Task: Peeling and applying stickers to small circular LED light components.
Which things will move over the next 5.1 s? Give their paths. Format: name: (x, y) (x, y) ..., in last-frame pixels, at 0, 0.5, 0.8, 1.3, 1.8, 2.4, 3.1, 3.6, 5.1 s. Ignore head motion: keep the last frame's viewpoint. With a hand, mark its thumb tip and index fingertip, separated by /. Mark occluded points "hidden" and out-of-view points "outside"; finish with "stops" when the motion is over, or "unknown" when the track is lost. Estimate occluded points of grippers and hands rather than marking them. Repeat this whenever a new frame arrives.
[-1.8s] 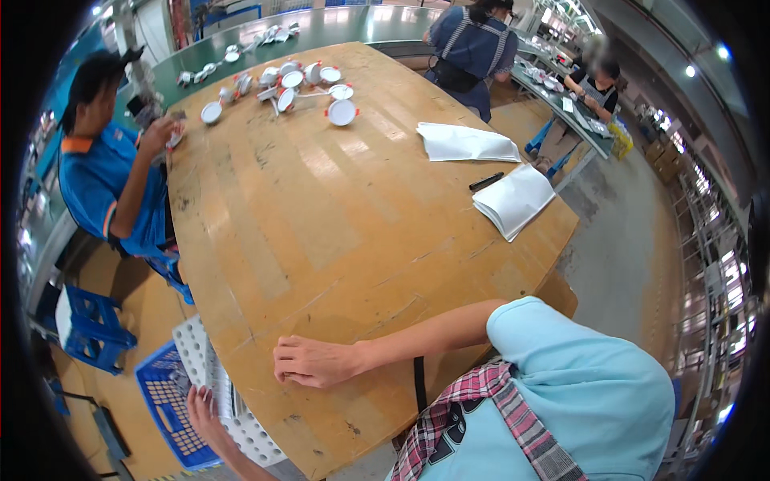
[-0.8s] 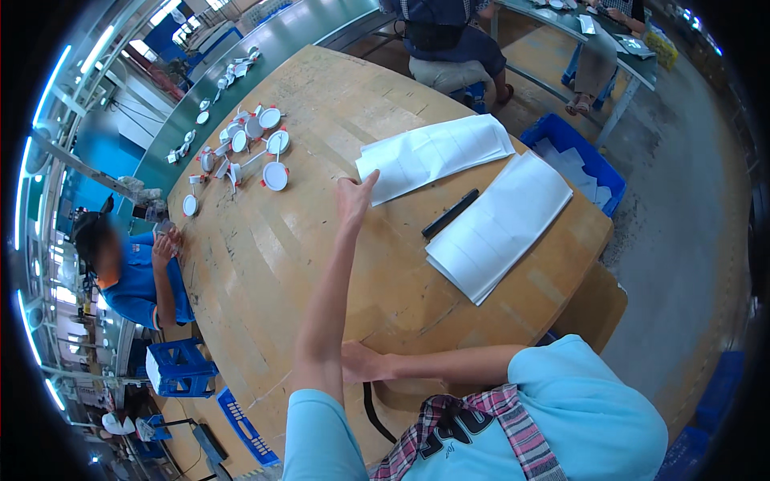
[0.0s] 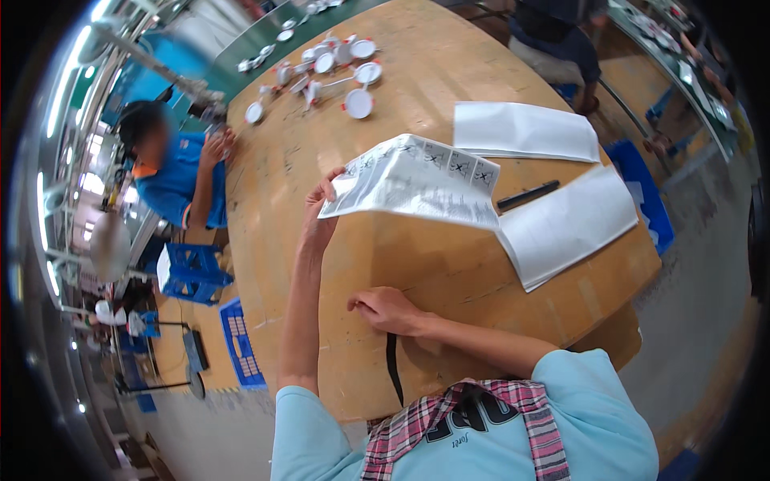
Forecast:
silver label sheet with white backing: (415, 183) (376, 257) (375, 277) (372, 290) (381, 307) (342, 308) (332, 304) (332, 304) (322, 315)
round white LED light with red clips and cable: (357, 103) (357, 103) (357, 103) (357, 103) (357, 103) (363, 110) (367, 294) (369, 294) (399, 279)
left hand: (339, 191)/(330, 200) (312, 270)/(315, 273) (309, 291)/(314, 282) (333, 337)/(328, 321) (397, 322)/(392, 296) (346, 326)/(354, 302) (379, 296)/(376, 275) (394, 294)/(379, 272) (416, 302)/(390, 260)
right hand: (359, 311)/(353, 310) (399, 312)/(392, 309) (406, 275)/(399, 265) (392, 267)/(384, 259) (373, 183)/(364, 178) (365, 115)/(370, 94) (394, 261)/(382, 247) (369, 244)/(360, 256) (395, 216)/(393, 229)

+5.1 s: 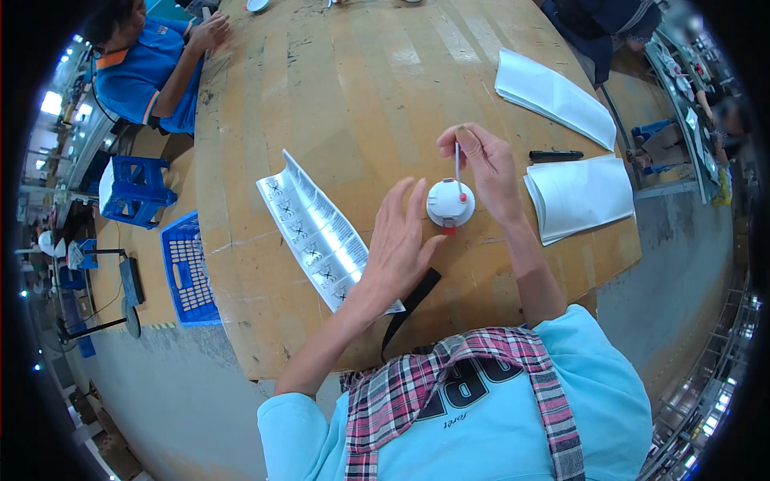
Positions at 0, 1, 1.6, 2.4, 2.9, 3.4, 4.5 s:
silver label sheet with white backing: (322, 238) (307, 278) (318, 281) (289, 302) (289, 302) (317, 339) (352, 266)
round white LED light with red clips and cable: (450, 203) (425, 211) (434, 223) (445, 219) (441, 213) (437, 207) (437, 207)
left hand: (437, 236)/(422, 182) (434, 229)/(427, 196) (445, 228)/(435, 204) (446, 222)/(433, 208) (453, 224)/(414, 181) (234, 275)/(233, 266) (299, 233)/(294, 218)
right hand: (458, 131)/(441, 146) (442, 158)/(428, 171) (471, 136)/(462, 145) (469, 126)/(473, 136) (459, 117)/(458, 130) (435, 211)/(427, 172) (345, 235)/(342, 213)

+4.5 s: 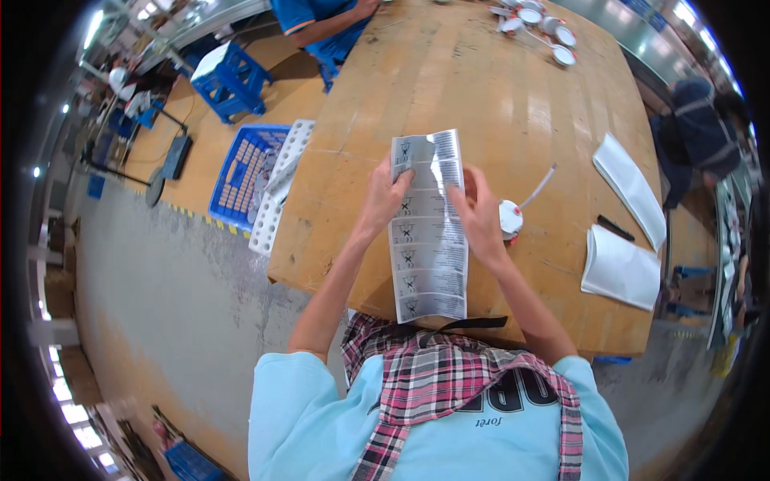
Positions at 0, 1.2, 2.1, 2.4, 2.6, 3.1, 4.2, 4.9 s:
silver label sheet with white backing: (428, 226) (463, 254) (468, 265) (475, 267) (501, 261) (475, 267) (483, 274) (484, 257)
left hand: (411, 171)/(411, 160) (455, 340)/(484, 321) (446, 340)/(474, 324) (435, 332)/(439, 286) (437, 333)/(426, 291) (430, 330)/(428, 329) (429, 336)/(422, 336) (477, 190)/(473, 178)
right hand: (452, 189)/(456, 174) (495, 201)/(491, 205) (496, 277)/(499, 263) (494, 326)/(500, 307) (502, 314)/(501, 305) (496, 334)/(493, 326) (493, 341)/(495, 346) (515, 248)/(525, 225)

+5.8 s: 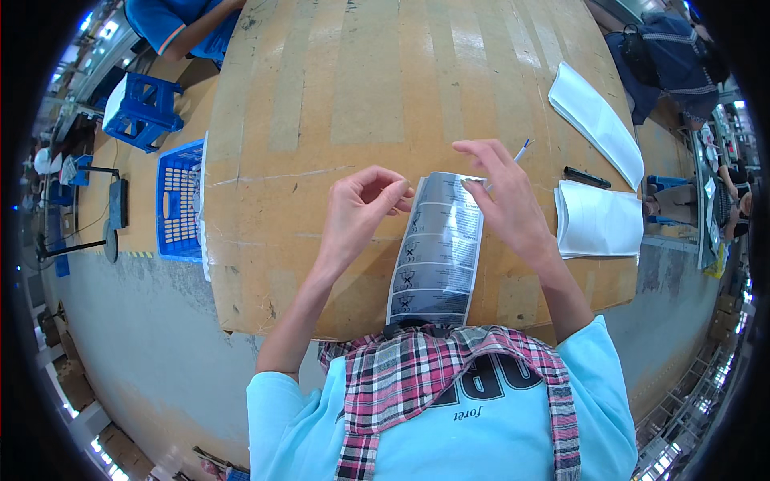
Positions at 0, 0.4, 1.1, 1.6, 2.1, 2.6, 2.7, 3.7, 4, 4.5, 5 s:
round white LED light with red clips and cable: (474, 206) (474, 206) (474, 206) (474, 206) (474, 206) (474, 206) (474, 206) (469, 176) (447, 170) (432, 157) (432, 157)
left hand: (406, 187)/(406, 184) (409, 182)/(406, 183) (406, 195)/(412, 197) (411, 198)/(415, 200) (414, 197)/(417, 202) (404, 185)/(410, 188) (397, 151)/(406, 141) (490, 148)/(483, 150) (471, 137)/(463, 140) (398, 162)/(395, 160) (413, 183)/(416, 190)
right hand: (467, 184)/(461, 147) (434, 190)/(430, 158) (427, 200)/(420, 179) (433, 204)/(426, 180) (434, 206)/(429, 184) (478, 168)/(479, 150) (552, 148)/(548, 143) (513, 105)/(497, 105) (497, 96)/(480, 98) (539, 110)/(534, 96) (429, 194)/(420, 175)

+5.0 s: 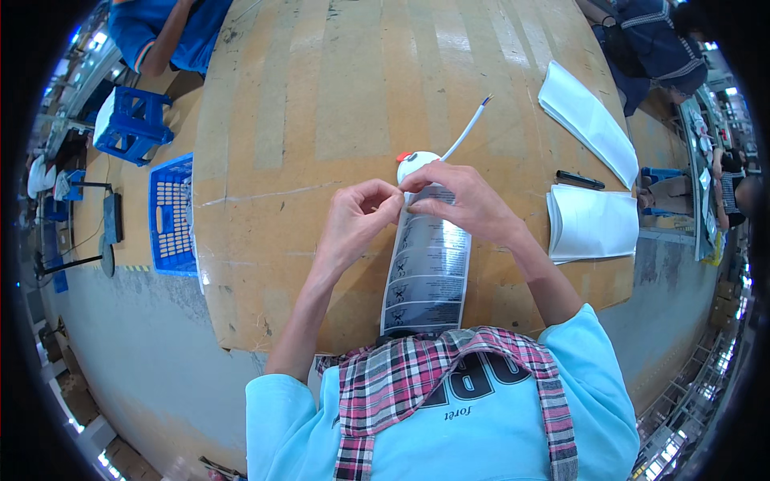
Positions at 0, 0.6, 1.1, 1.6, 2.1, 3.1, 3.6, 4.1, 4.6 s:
single silver sticker: hidden hidden hidden hidden (438, 205) (433, 215) (430, 215) (448, 221) (556, 206)
left hand: (401, 197)/(403, 204) (408, 206)/(410, 209) (415, 207)/(413, 211) (418, 209)/(416, 213) (403, 205)/(405, 206) (393, 200)/(395, 207) (392, 197)/(397, 205) (384, 191)/(390, 198) (402, 207)/(414, 188)
right hand: (417, 208)/(407, 189) (422, 213)/(417, 195) (427, 210)/(425, 195) (431, 210)/(433, 198) (426, 197)/(436, 188) (442, 226)/(437, 224) (434, 218)/(414, 195) (455, 234)/(451, 232) (614, 244)/(601, 228)

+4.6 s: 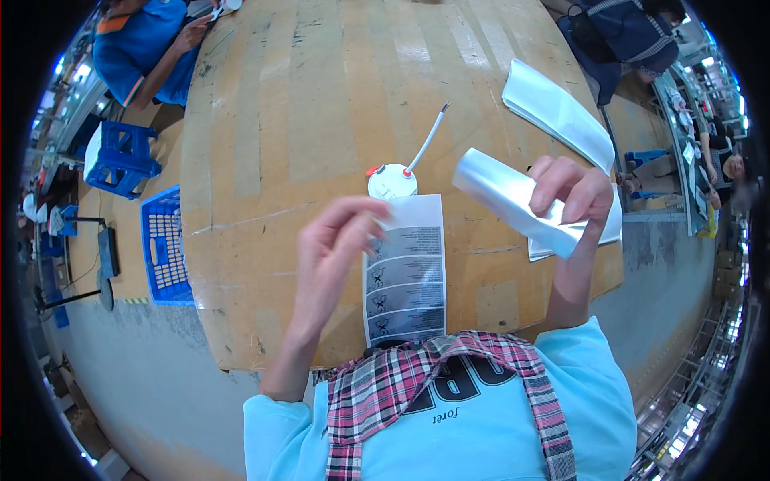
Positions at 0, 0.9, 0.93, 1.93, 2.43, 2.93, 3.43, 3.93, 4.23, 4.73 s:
single silver sticker: (515, 202) (432, 218) (433, 219) (436, 234) (427, 225) (423, 228) (430, 222) stops
left hand: (367, 221)/(380, 201) (425, 220)/(434, 203) (425, 220)/(434, 202) (423, 223)/(434, 213) (417, 218)/(423, 214) (407, 219)/(410, 206) (415, 226)/(416, 204) stops
right hand: (581, 232)/(565, 218) (468, 270)/(454, 256) (468, 266)/(455, 251) (453, 269)/(453, 253) (447, 254)/(441, 238) (439, 259)/(438, 247) (443, 222)/(453, 187) stops

